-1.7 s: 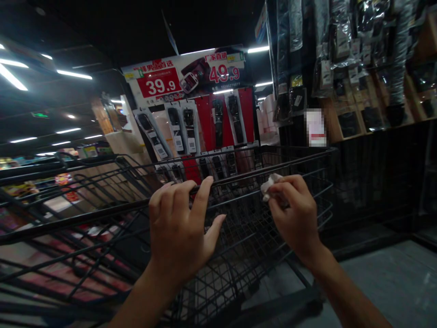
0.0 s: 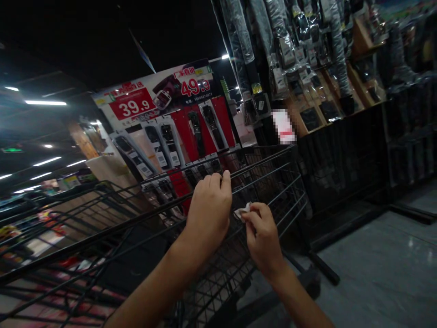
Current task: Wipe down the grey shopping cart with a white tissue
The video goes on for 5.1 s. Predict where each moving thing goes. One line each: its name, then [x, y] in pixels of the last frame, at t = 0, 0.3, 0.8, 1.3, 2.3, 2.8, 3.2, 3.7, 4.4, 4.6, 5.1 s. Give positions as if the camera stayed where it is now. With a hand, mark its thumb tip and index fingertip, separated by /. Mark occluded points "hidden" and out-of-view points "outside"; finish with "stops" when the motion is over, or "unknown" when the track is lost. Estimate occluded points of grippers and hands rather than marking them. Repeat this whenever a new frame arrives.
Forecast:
crumpled white tissue: [242, 212] [249, 218] [242, 213] [241, 189] [241, 185] [260, 212] [271, 199] [263, 197] [271, 197] [268, 201] [263, 199]
right hand: [249, 217]/[237, 217] [260, 220]/[248, 221] [245, 215]/[237, 217] [252, 195]/[246, 190] [247, 186]/[239, 186] [266, 215]/[257, 215] [276, 202]/[270, 201] [269, 200]/[260, 199] [278, 203]/[271, 194] [272, 215]/[260, 201] [267, 206]/[260, 204]

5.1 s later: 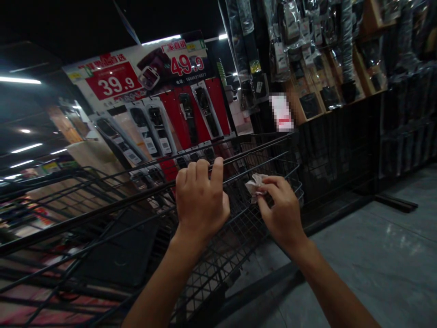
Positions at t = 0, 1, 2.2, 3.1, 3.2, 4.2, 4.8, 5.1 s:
crumpled white tissue: [256, 187] [256, 182] [249, 211] [242, 221] [248, 228] [235, 236] [252, 245] [252, 221]
left hand: [218, 186]/[219, 159] [217, 187]/[218, 161] [230, 206]/[227, 175] [226, 248]/[225, 226] [226, 248]/[226, 225] [227, 255]/[226, 228] stops
right hand: [260, 194]/[253, 191] [263, 188]/[260, 187] [257, 219]/[245, 214] [249, 224]/[238, 223] [254, 230]/[245, 229] [243, 236]/[232, 234] [258, 241]/[253, 248] [261, 229]/[249, 226]

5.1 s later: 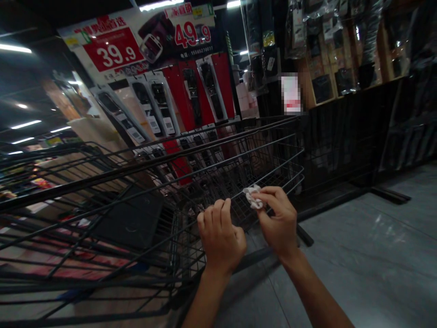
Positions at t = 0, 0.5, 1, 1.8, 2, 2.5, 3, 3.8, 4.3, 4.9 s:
crumpled white tissue: [253, 196] [237, 213] [244, 216] [257, 203] [256, 205] [267, 187] [264, 201] [276, 171] [265, 186] [251, 186]
left hand: [230, 225]/[229, 202] [231, 222]/[230, 202] [230, 224]/[230, 200] [232, 223]/[231, 201] [232, 223]/[231, 201] [232, 224]/[231, 201] [232, 223]/[230, 200] [219, 234]/[221, 211] [202, 247]/[206, 225] [242, 228]/[243, 198]
right hand: [261, 203]/[250, 199] [244, 219]/[233, 214] [248, 223]/[241, 226] [259, 203]/[254, 203] [261, 207]/[255, 207] [271, 187]/[269, 185] [268, 202]/[263, 201] [281, 173]/[276, 170] [272, 189]/[264, 184] [259, 192]/[252, 186]

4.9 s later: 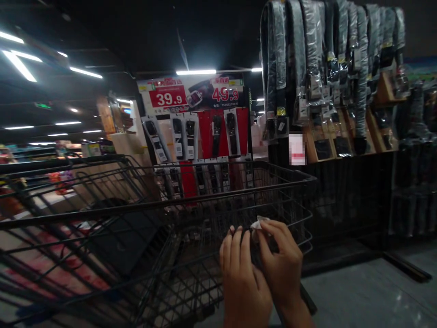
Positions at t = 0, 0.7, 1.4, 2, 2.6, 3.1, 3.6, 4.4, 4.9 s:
crumpled white tissue: [257, 225] [265, 233] [262, 254] [263, 246] [261, 262] [270, 269] [275, 277] [249, 261] [260, 270]
left hand: [244, 264]/[249, 234] [243, 260]/[250, 239] [239, 266]/[249, 241] [240, 273]/[251, 244] [241, 271]/[251, 239] [243, 271]/[253, 249] [235, 290]/[242, 268] [233, 289]/[239, 266] [237, 291]/[242, 266]
right hand: [264, 232]/[258, 225] [269, 238]/[265, 237] [269, 258]/[260, 259] [269, 256]/[262, 253] [268, 263]/[263, 268] [273, 276]/[270, 270] [275, 279]/[274, 276] [256, 265]/[247, 262] [267, 270]/[260, 269]

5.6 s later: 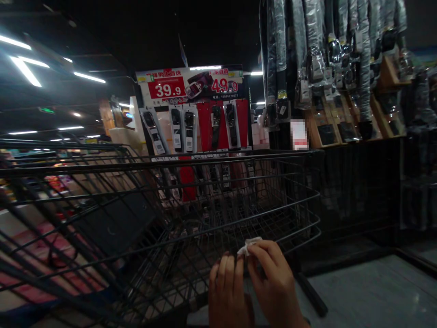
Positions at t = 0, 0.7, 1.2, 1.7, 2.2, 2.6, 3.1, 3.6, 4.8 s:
crumpled white tissue: [248, 246] [260, 267] [269, 278] [268, 266] [248, 250] [254, 266] [270, 246] [258, 248] [250, 233]
left hand: [238, 285]/[241, 257] [235, 284]/[240, 252] [231, 273]/[239, 257] [233, 275]/[239, 258] [237, 282]/[243, 264] [235, 286]/[243, 259] [238, 286]/[243, 260] [237, 285]/[242, 260] [234, 292]/[242, 262]
right hand: [254, 255]/[245, 250] [264, 277]/[256, 271] [277, 283]/[269, 283] [274, 276]/[268, 272] [253, 262]/[246, 255] [257, 279]/[251, 273] [277, 258]/[272, 252] [266, 259]/[256, 254] [257, 240]/[249, 238]

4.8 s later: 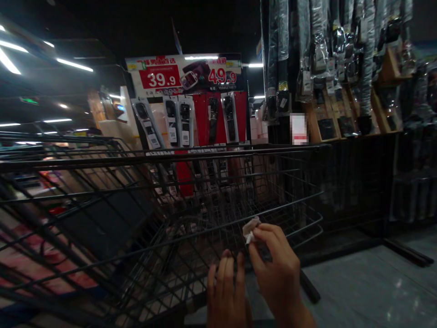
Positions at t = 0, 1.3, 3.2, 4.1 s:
crumpled white tissue: [251, 231] [239, 203] [223, 166] [311, 173]
left hand: [234, 289]/[242, 259] [218, 239]/[225, 219] [206, 245]/[215, 229] [204, 238]/[211, 226]
right hand: [258, 238]/[250, 235] [248, 211]/[238, 206] [234, 177]/[222, 166] [318, 178]/[315, 172]

